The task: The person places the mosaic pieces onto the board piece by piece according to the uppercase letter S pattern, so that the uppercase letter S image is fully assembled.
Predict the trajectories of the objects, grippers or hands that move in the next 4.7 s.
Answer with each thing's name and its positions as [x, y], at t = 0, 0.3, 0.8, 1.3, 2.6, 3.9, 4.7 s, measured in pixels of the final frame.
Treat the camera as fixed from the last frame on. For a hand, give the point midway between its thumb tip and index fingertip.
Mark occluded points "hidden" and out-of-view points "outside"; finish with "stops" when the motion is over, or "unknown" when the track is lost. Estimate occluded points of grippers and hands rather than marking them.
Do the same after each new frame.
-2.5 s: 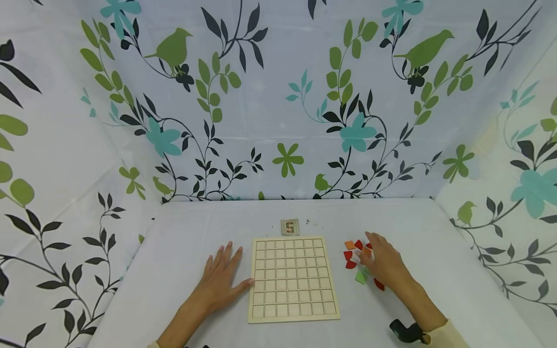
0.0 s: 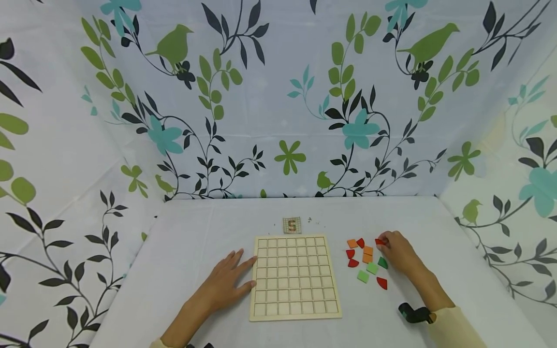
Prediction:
red quarter-circle tile: [379, 242] [370, 235] [336, 239] [306, 249] [301, 251] stops
orange square tile: [368, 250] [368, 250] [368, 250] [368, 250] [368, 250] [369, 244] [366, 236]
right hand: [373, 244] [364, 238] [330, 241] [300, 251] [319, 245] [362, 243] [358, 235]

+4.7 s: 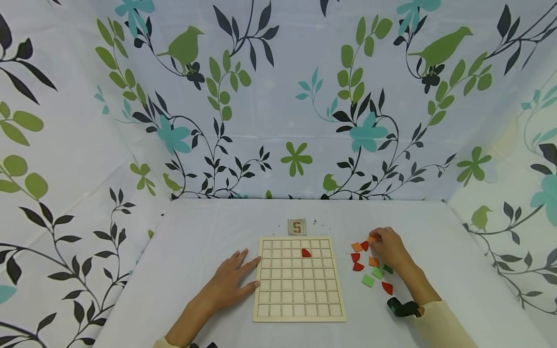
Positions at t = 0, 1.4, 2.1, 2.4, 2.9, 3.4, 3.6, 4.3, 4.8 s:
orange square tile: [372, 240] [296, 252] stops
red quarter-circle tile: [365, 246] [365, 246] [365, 246] [365, 246] [366, 243] [369, 241] [370, 240] [362, 233] [309, 242]
right hand: [364, 239] [290, 254] [290, 253] [317, 240] [361, 244] [362, 241] [363, 241] [354, 235] [302, 243]

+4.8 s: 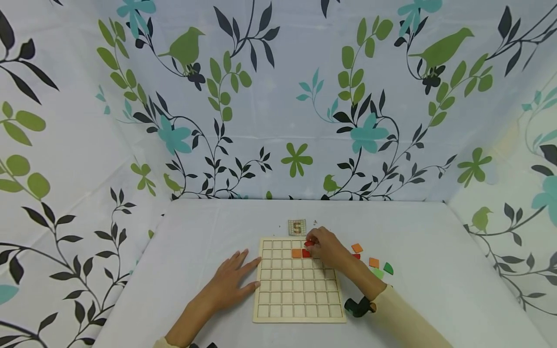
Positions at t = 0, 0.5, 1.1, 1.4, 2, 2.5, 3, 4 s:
red quarter-circle tile: [309, 243] [286, 252] stops
right hand: [302, 244] [282, 253] [281, 255] [281, 255] [281, 256] [316, 256] [370, 262] [363, 253]

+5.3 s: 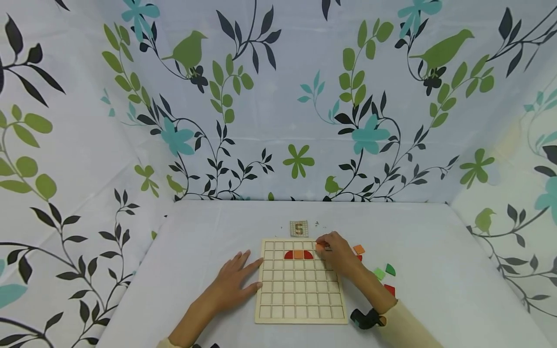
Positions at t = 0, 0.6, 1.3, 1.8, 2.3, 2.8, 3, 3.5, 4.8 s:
orange square tile: [319, 247] [290, 264] stops
red quarter-circle tile: [359, 257] [359, 257] [359, 257] [359, 257] [359, 257] [357, 262] [356, 262] [356, 259] [332, 251]
right hand: [311, 247] [284, 269] [283, 268] [290, 266] [342, 256] [350, 261] [350, 259] [351, 260] [326, 253]

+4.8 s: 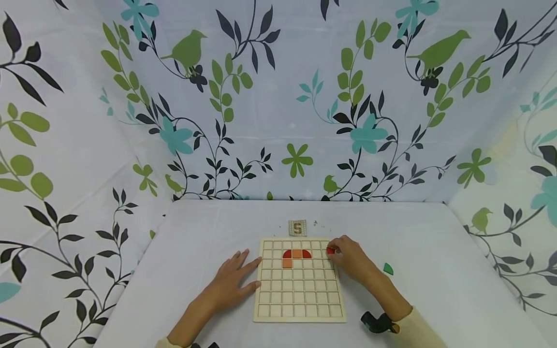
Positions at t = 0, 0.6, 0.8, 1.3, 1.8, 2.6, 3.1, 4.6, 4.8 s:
red quarter-circle tile: [331, 250] [293, 269] [288, 272] stops
orange square tile: [356, 247] [356, 247] [356, 247] [356, 247] [356, 247] [356, 246] [356, 246] [342, 251] [332, 252]
right hand: [324, 252] [287, 272] [283, 279] [283, 278] [282, 274] [325, 244] [349, 245] [334, 250] [323, 252]

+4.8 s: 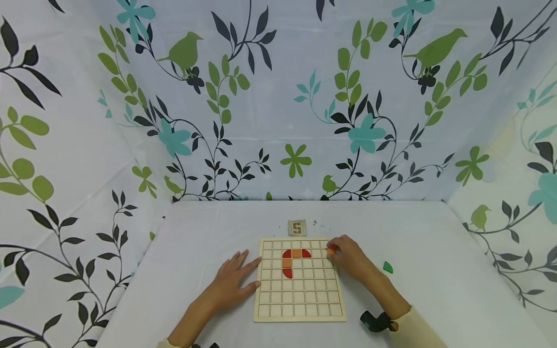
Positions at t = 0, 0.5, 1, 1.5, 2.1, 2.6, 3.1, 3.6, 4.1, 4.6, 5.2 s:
orange square tile: [331, 251] [300, 267] [299, 273] stops
dark green quarter-circle tile: [388, 267] [388, 267] [388, 267] [388, 267] [388, 267] [388, 267] [388, 265] [389, 259] [374, 253] [340, 258] [308, 272]
right hand: [322, 251] [294, 271] [292, 276] [290, 276] [336, 257] [383, 267] [381, 265] [381, 261] [367, 255] [335, 259] [304, 276]

